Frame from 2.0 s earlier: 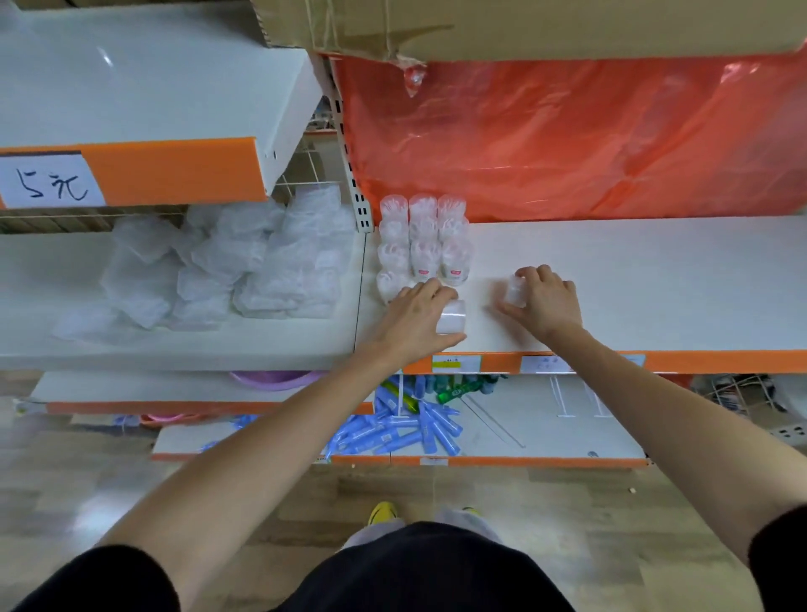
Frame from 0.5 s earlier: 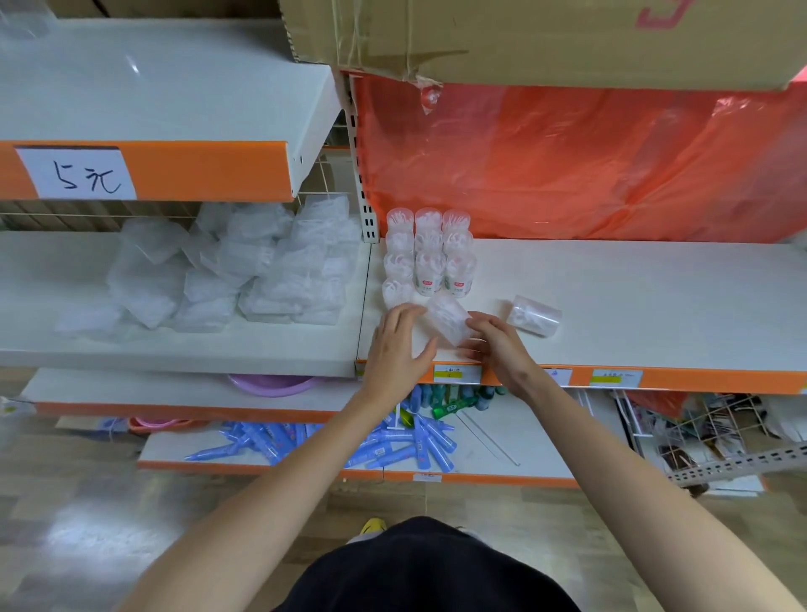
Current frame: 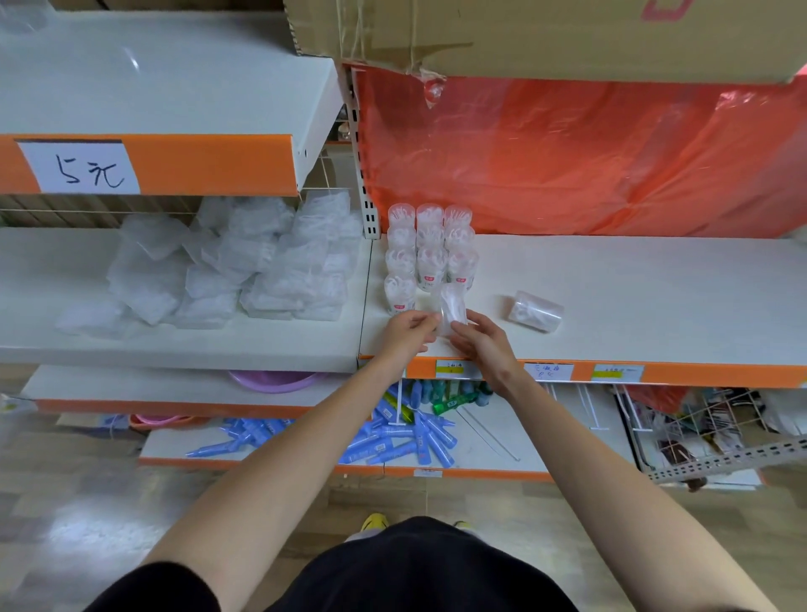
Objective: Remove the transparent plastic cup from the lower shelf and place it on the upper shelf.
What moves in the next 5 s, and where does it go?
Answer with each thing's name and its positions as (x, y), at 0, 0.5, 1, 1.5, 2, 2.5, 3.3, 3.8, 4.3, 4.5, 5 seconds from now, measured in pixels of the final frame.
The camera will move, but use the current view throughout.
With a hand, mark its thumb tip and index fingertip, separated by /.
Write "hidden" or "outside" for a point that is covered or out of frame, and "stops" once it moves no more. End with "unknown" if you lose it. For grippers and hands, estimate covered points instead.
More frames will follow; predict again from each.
clear plastic cup with label: (450, 307) (452, 308) (441, 310) (446, 306) (450, 296) (437, 295) stops
left hand: (437, 312)/(435, 317) (440, 315)/(437, 315) (436, 314)/(436, 317) (437, 318)/(444, 314) (411, 356)/(410, 336) (410, 358)/(409, 338) (410, 358)/(409, 338) (411, 357)/(410, 337) (390, 355)/(387, 331) (345, 354)/(344, 332) (192, 375)/(200, 350)
right hand: (452, 325)/(453, 316) (438, 331)/(453, 318) (452, 329)/(452, 316) (448, 326)/(447, 319) (444, 315)/(457, 303) (432, 311)/(449, 294) (430, 312)/(450, 303) (428, 318)/(451, 307) (433, 338)/(438, 320) (394, 339)/(398, 323) (244, 340)/(250, 321)

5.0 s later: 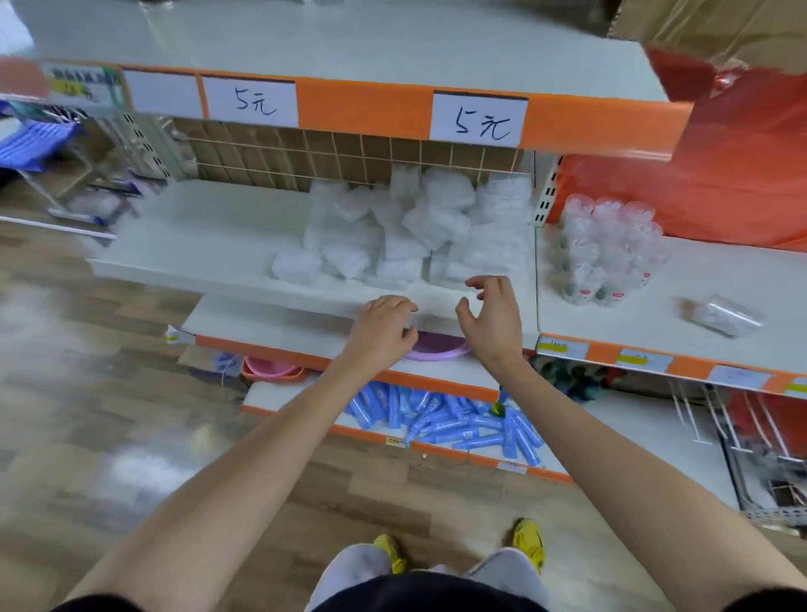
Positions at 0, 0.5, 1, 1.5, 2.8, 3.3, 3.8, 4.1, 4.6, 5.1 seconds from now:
clear plastic cup with label: (729, 317) (729, 317) (729, 317) (728, 315) (686, 295) (677, 293) (682, 294) (665, 290) (649, 289) (647, 288)
left hand: (411, 325)/(414, 305) (411, 297)/(410, 277) (582, 305)/(583, 289) (676, 324)/(668, 310) (681, 292)/(674, 296) (680, 296)/(684, 299) (673, 302)/(662, 298) (628, 346)/(612, 328) (610, 346)/(606, 330) (613, 346)/(607, 330)
right hand: (464, 300)/(468, 284) (455, 292)/(458, 274) (646, 285)/(651, 272) (765, 314)/(742, 309) (705, 310)/(689, 310) (690, 312)/(695, 304) (685, 320)/(680, 308) (661, 314)/(671, 300) (643, 309)/(656, 296) (641, 309)/(655, 297)

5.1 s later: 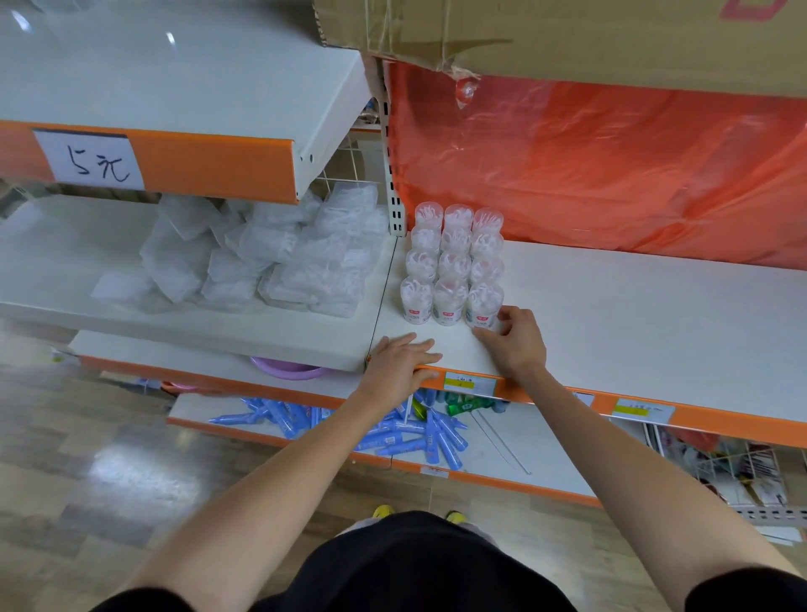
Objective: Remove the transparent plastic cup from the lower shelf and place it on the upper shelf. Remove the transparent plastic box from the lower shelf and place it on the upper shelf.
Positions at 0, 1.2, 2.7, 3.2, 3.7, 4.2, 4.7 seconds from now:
clear rectangular plastic box: (178, 280) (178, 280) (174, 261) (192, 264) (272, 307) (420, 336) (523, 270)
clear rectangular plastic box: (265, 241) (265, 241) (246, 246) (253, 252) (342, 289) (489, 329) (589, 290)
left hand: (436, 369)/(440, 350) (172, 302)/(173, 276) (166, 277)/(169, 241) (184, 285)/(186, 243) (264, 332)/(272, 283) (418, 363)/(422, 309) (520, 295)/(522, 240)
right hand: (475, 327)/(498, 312) (246, 285)/(251, 263) (227, 264)/(247, 237) (230, 267)/(251, 236) (318, 313)/(339, 276) (467, 350)/(489, 313) (571, 310)/(595, 281)

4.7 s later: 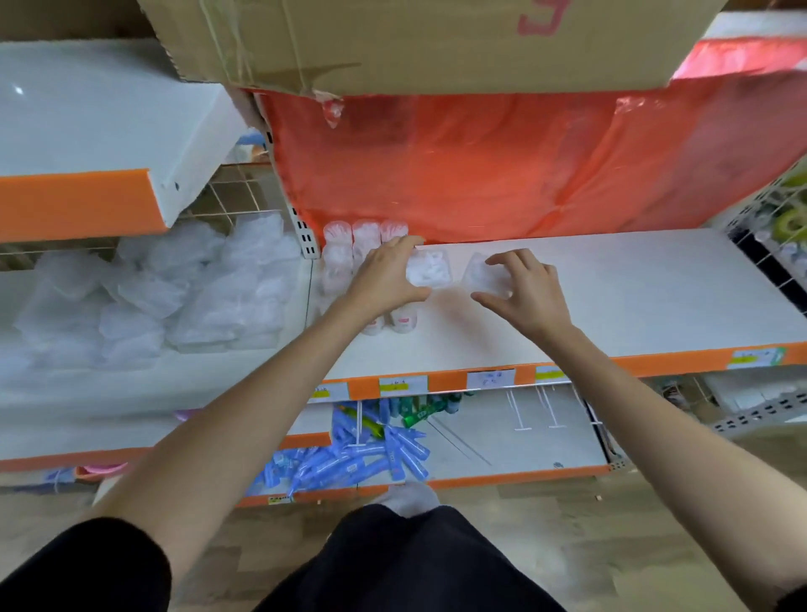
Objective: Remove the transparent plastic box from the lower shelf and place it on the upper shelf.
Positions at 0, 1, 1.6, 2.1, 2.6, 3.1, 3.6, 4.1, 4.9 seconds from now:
clear rectangular plastic box: (427, 268) (495, 283) (501, 289) (492, 277) (487, 281) (488, 285) (495, 284) (495, 295) (469, 249)
clear rectangular plastic box: (488, 275) (549, 273) (562, 274) stops
left hand: (429, 290)/(421, 240) (497, 304)/(484, 276) (498, 310)/(489, 275) (467, 271)/(460, 288) (467, 287)/(464, 280) (468, 287)/(466, 272) (476, 293)/(472, 283) (469, 294)/(459, 284) (471, 322)/(452, 307)
right hand: (476, 296)/(491, 266) (551, 288)/(553, 268) (512, 275)/(512, 279) (506, 284)/(505, 270) (509, 298)/(499, 278) (496, 278)/(491, 279) (497, 300)/(500, 282) (497, 312)/(498, 282) (475, 280)/(473, 254)

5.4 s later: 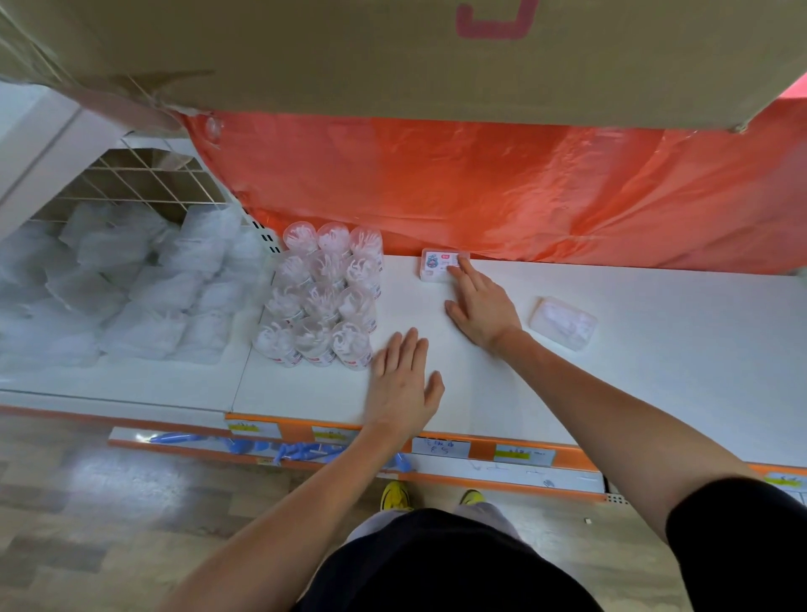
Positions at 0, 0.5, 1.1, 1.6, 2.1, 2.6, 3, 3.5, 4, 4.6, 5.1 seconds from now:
clear rectangular plastic box: (562, 323) (562, 323) (558, 320) (525, 339) (465, 358) (469, 347) (462, 359) (465, 360) (460, 347) (470, 351) (496, 327)
left hand: (433, 372)/(420, 343) (433, 373)/(420, 344) (432, 372)/(419, 342) (428, 369)/(421, 342) (440, 343)/(446, 350) (435, 336)/(444, 344) (439, 340)/(445, 350) (443, 358)/(444, 336) (448, 357)/(444, 340) (440, 347)/(435, 329) (456, 371)/(437, 330)
right hand: (449, 300)/(455, 264) (449, 301)/(453, 264) (536, 325)/(562, 298) (525, 366)/(538, 332) (473, 382)/(477, 340) (483, 354)/(489, 337) (482, 374)/(482, 350) (486, 348)/(483, 341) (465, 366)/(479, 340) (476, 374)/(485, 339) (503, 363)/(510, 332)

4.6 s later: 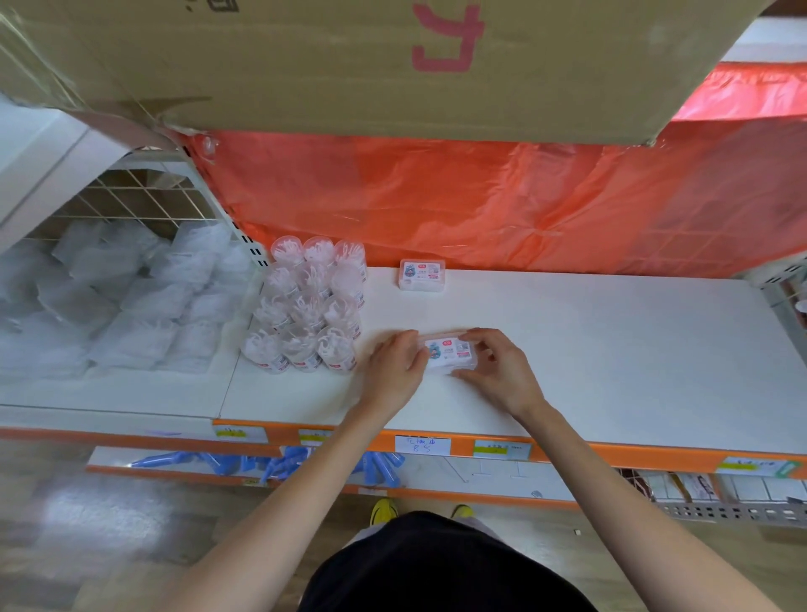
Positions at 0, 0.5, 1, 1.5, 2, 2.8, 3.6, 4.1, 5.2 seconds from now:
clear rectangular plastic box: (449, 353) (473, 331) (472, 290) (468, 279) stops
left hand: (420, 349)/(416, 333) (436, 371)/(418, 335) (436, 371)/(417, 339) (437, 371)/(417, 339) (436, 371)/(416, 338) (437, 371)/(416, 336) (348, 372)/(333, 323) (84, 474)/(59, 427) (75, 364)/(69, 307)
right hand: (455, 374)/(462, 341) (480, 364)/(486, 335) (466, 325)/(478, 296) (461, 312)/(474, 282) (457, 314)/(474, 280) (458, 316)/(475, 283) (398, 356)/(402, 319) (165, 413)/(173, 368) (138, 361)/(120, 337)

